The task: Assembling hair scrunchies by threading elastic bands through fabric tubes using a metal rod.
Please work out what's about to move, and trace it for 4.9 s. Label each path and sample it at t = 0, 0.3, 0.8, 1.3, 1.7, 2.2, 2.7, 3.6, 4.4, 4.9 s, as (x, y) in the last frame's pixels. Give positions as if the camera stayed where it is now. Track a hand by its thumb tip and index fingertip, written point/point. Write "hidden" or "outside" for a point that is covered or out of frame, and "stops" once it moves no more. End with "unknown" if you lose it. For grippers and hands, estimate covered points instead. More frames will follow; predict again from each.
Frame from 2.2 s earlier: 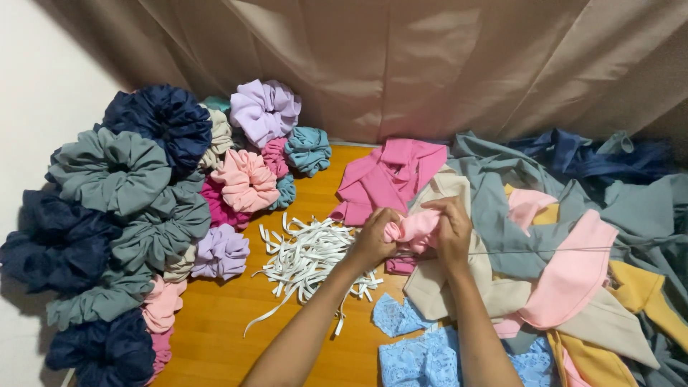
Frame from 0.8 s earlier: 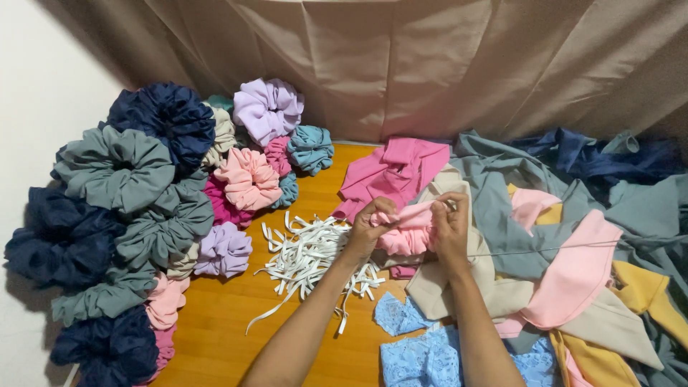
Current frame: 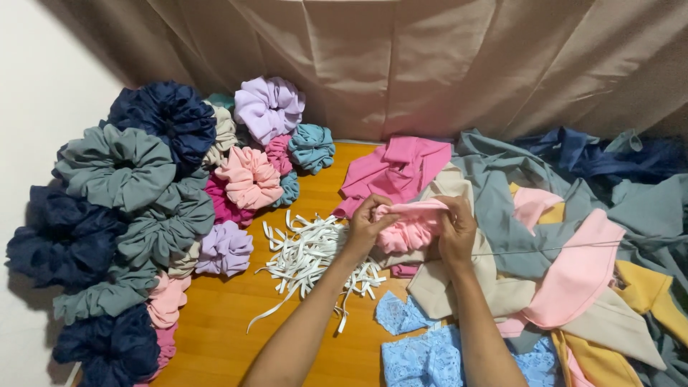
left hand: (404, 220)/(397, 207) (406, 225)/(392, 218) (412, 225)/(400, 198) (391, 211)/(403, 217) (402, 216)/(399, 212) (396, 213)/(395, 212) (391, 211)/(390, 208) (396, 215)/(396, 201) (402, 216)/(397, 210) (401, 220)/(396, 216)
right hand: (441, 209)/(434, 203) (425, 218)/(417, 204) (452, 199)/(450, 198) (449, 200)/(448, 198) (445, 203)/(442, 199) (404, 217)/(401, 218) (439, 201)/(433, 202) (432, 208)/(431, 195) (424, 206)/(423, 206) (419, 211)/(421, 213)

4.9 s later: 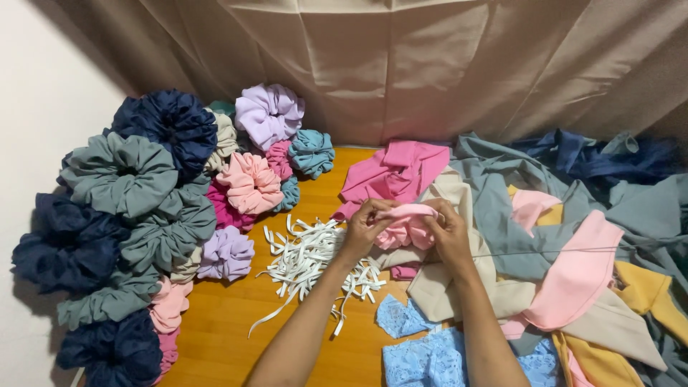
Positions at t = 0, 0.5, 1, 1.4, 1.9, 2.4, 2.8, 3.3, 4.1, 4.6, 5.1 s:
left hand: (401, 223)/(395, 219) (371, 217)/(365, 214) (374, 215)/(378, 210) (391, 214)/(390, 213) (397, 217)/(398, 219) (407, 223)/(401, 218) (394, 211)/(393, 209) (406, 225)/(394, 207) (405, 221)/(396, 215) (399, 242)/(396, 207) (398, 227)/(390, 213)
right hand: (419, 214)/(421, 215) (405, 237)/(405, 206) (415, 226)/(409, 215) (405, 226)/(403, 221) (439, 201)/(435, 202) (414, 210)/(411, 207) (437, 204)/(434, 200) (409, 212)/(405, 210) (405, 220)/(410, 212) (438, 202)/(438, 202) (408, 216)/(410, 213)

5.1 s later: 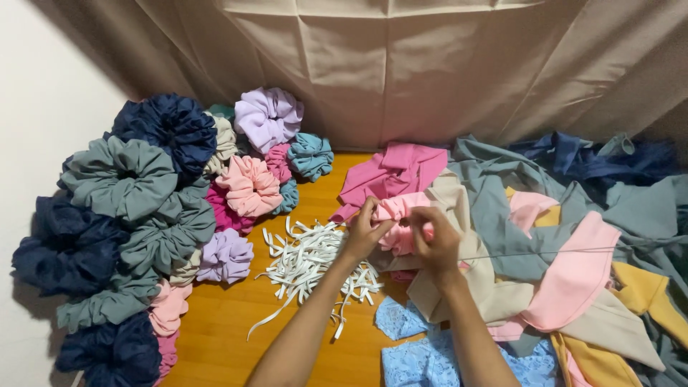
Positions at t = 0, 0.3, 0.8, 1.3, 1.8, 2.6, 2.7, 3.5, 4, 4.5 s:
light pink scrunchie: (403, 223) (394, 226) (400, 236) (404, 232) (399, 226) (409, 232) (405, 231) (394, 226) stops
left hand: (396, 229)/(388, 216) (391, 223)/(386, 214) (394, 228)/(390, 220) (397, 229)/(388, 220) (405, 230)/(395, 218) (396, 242)/(404, 230) (397, 227)/(396, 235) (393, 215)/(393, 211) (389, 212)/(390, 209) (386, 209)/(391, 212)
right hand: (406, 218)/(408, 216) (405, 221)/(413, 189) (406, 230)/(406, 220) (415, 225)/(429, 212) (402, 215)/(410, 211) (430, 205)/(427, 202) (423, 207)/(419, 204) (402, 214)/(401, 204) (413, 210)/(410, 206) (397, 219)/(395, 225)

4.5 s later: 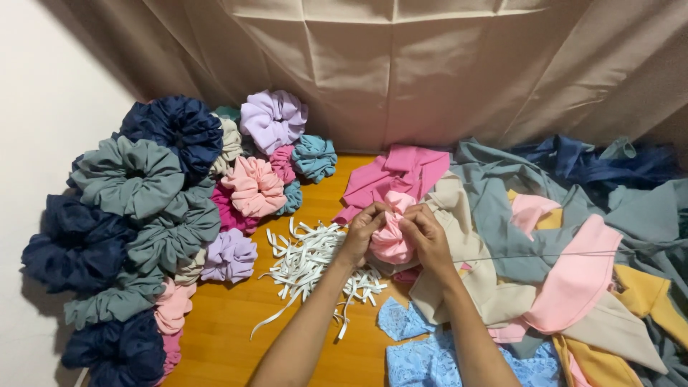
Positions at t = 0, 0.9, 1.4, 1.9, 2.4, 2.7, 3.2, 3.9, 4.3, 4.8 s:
light pink scrunchie: (392, 228) (397, 235) (394, 236) (402, 234) (402, 237) (408, 235) (399, 231) stops
left hand: (389, 211)/(395, 214) (401, 223)/(400, 224) (391, 221)/(392, 218) (398, 219)/(399, 216) (399, 220)/(403, 222) (405, 227)/(405, 222) (400, 222)/(398, 215) (399, 219)/(398, 212) (402, 217)/(402, 210) (398, 211)/(396, 208)
right hand: (400, 221)/(398, 227) (411, 214)/(407, 226) (403, 231)/(402, 228) (414, 215)/(412, 214) (419, 216)/(412, 221) (421, 212)/(416, 216) (412, 219)/(408, 219) (412, 217)/(407, 214) (414, 214)/(411, 208) (411, 214)/(412, 205)

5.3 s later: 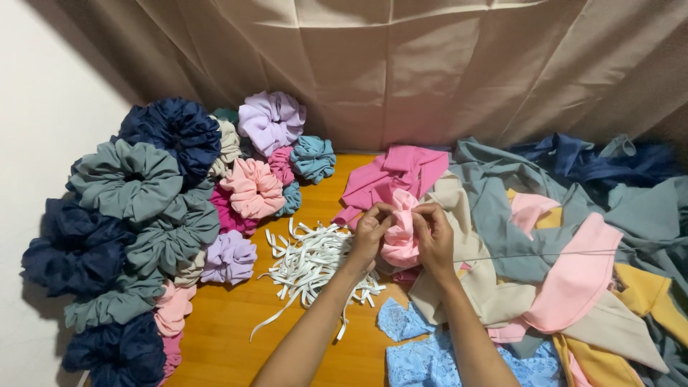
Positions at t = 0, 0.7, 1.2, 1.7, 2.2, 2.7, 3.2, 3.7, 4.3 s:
light pink scrunchie: (400, 229) (398, 226) (404, 224) (399, 219) (402, 209) (404, 221) (401, 226) (398, 219) (408, 223)
left hand: (398, 216)/(399, 212) (398, 216)/(394, 211) (396, 215)/(396, 211) (393, 212)/(392, 208) (399, 216)/(401, 213) (400, 218)/(400, 214) (403, 222)/(402, 227) (393, 208)/(397, 220) (407, 227)/(407, 222)
right hand: (415, 211)/(413, 209) (411, 212)/(410, 209) (418, 209)/(417, 206) (413, 212)/(411, 212) (420, 210)/(418, 208) (414, 212)/(413, 210) (405, 223)/(405, 225) (404, 224)/(401, 228) (415, 222)/(422, 222)

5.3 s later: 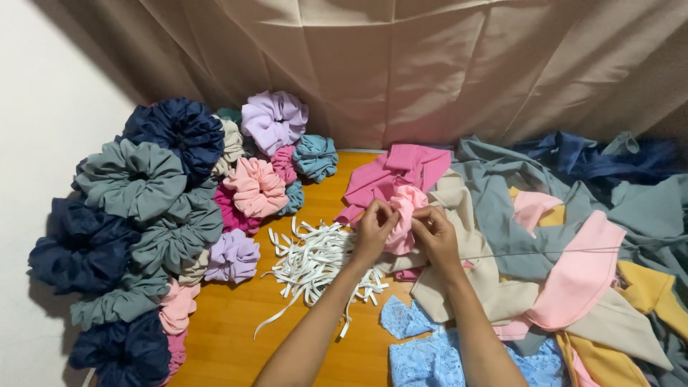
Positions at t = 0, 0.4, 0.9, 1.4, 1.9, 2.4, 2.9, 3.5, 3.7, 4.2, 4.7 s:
light pink scrunchie: (403, 218) (410, 223) (408, 225) (408, 229) (396, 230) (395, 229) (397, 237) stops
left hand: (401, 215)/(393, 218) (410, 232)/(409, 217) (395, 221)/(395, 213) (400, 217)/(401, 213) (400, 215)/(400, 210) (402, 233)/(401, 208) (400, 231)/(397, 215) (397, 225)/(395, 214) (406, 230)/(399, 219) (399, 234)/(395, 214) (403, 227)/(396, 210)
right hand: (409, 221)/(411, 216) (407, 232)/(439, 180) (432, 209)/(440, 204) (437, 210)/(443, 194) (399, 216)/(407, 214) (409, 215)/(409, 212) (403, 230)/(404, 217) (413, 222)/(420, 221) (407, 232)/(404, 207) (409, 221)/(413, 217) (408, 225)/(404, 210)

